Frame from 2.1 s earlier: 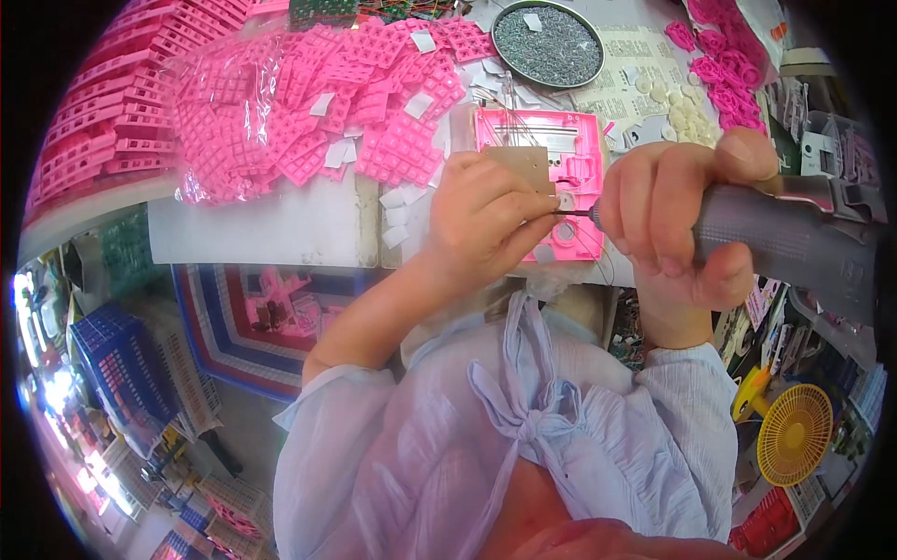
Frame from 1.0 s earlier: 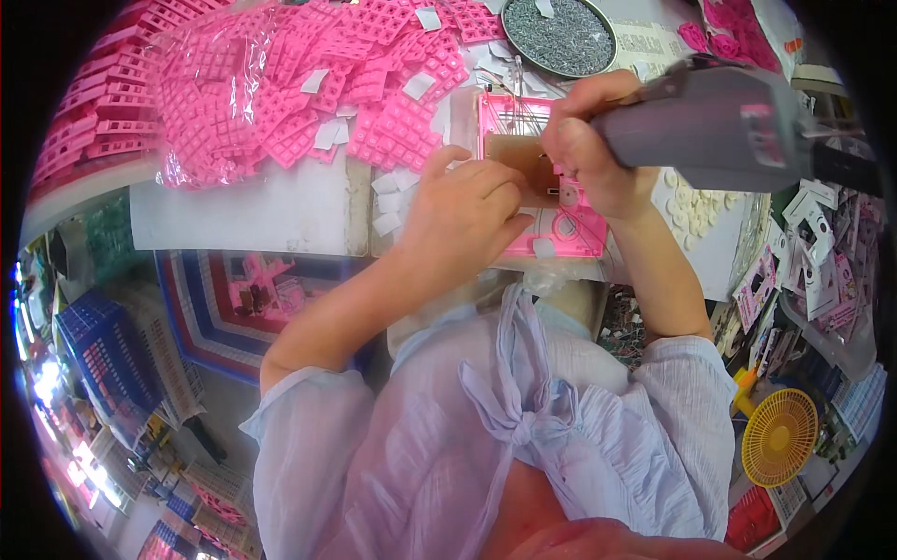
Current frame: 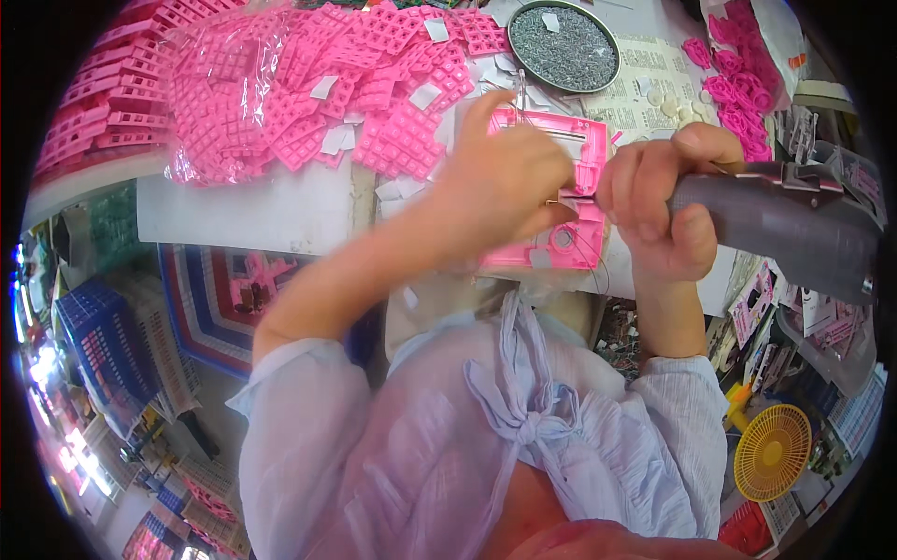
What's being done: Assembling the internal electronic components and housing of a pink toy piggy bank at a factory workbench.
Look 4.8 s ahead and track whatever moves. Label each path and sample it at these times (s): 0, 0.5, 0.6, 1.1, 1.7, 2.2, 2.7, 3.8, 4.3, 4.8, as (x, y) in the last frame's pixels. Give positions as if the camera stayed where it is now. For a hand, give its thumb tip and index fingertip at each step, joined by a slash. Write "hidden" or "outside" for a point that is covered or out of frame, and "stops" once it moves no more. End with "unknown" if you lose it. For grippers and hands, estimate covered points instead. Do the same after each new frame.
grey electric screwdriver: (768, 224) (680, 203) (680, 204) (672, 205) (694, 152) (616, 118) (724, 49) stops
left hand: (554, 189)/(567, 175) (554, 28)/(548, 30) (558, 27)/(551, 30) (524, 129)/(530, 113) (497, 196)/(488, 181) (493, 238)/(493, 224) (536, 247)/(539, 232) (511, 221)/(515, 214) stops
right hand: (687, 221)/(663, 107) (552, 221)/(544, 152) (549, 220)/(542, 155) (539, 223)/(538, 166) (546, 165)/(531, 99) (479, 147)/(490, 123) (578, 143)/(594, 68) (540, 220)/(541, 207) stops

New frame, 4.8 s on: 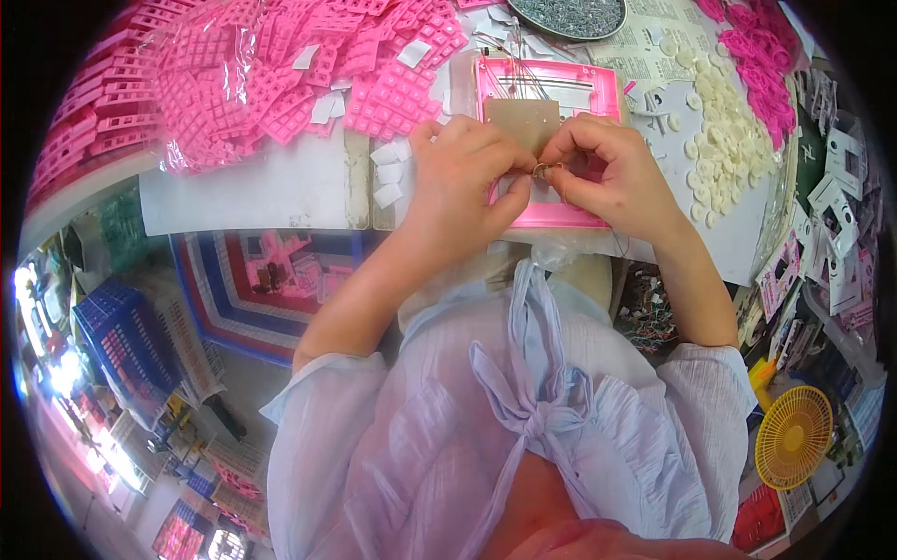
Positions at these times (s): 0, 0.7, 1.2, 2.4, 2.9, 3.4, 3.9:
right hand: (551, 176)/(552, 167) (552, 179)/(553, 169) (553, 180)/(555, 168) (555, 179)/(552, 172) (556, 178)/(552, 173) (553, 181)/(551, 163) (552, 197)/(554, 174)

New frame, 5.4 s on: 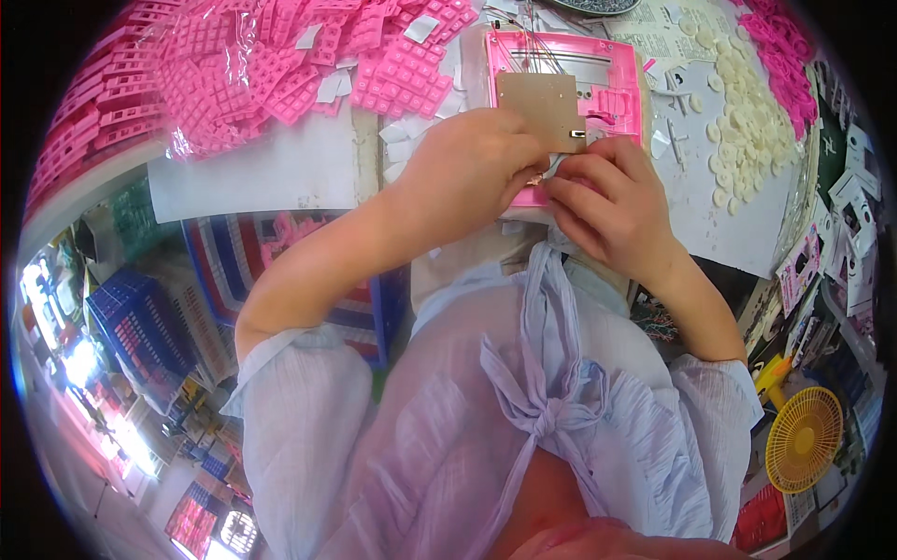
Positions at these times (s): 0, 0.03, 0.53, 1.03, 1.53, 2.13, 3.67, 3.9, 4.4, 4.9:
black wire with silver contact: hidden hidden hidden hidden hidden hidden (553, 157) (583, 168) (611, 205) (610, 204)
left hand: (528, 171)/(534, 162) (528, 171)/(533, 163) (521, 174)/(534, 167) (526, 160)/(541, 146) (517, 173)/(555, 147) (491, 215)/(480, 213) (530, 170)/(532, 163) (549, 175)/(558, 166) (566, 221)/(578, 208) (557, 220)/(595, 206)

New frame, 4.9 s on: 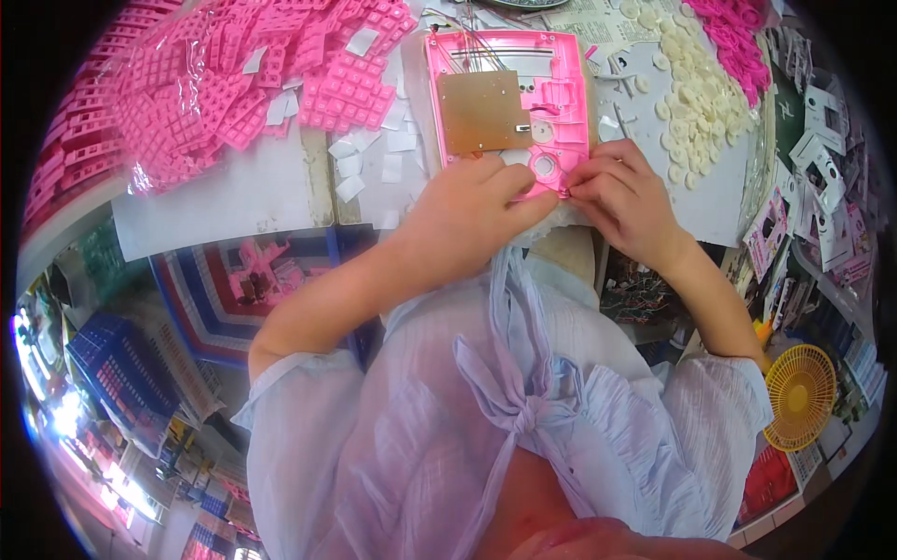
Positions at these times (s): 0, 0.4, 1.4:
left hand: (512, 216)/(548, 197) (520, 223)/(563, 194) (483, 47)/(476, 36)
right hand: (577, 203)/(583, 192) (594, 211)/(582, 193) (500, 116)/(490, 99)

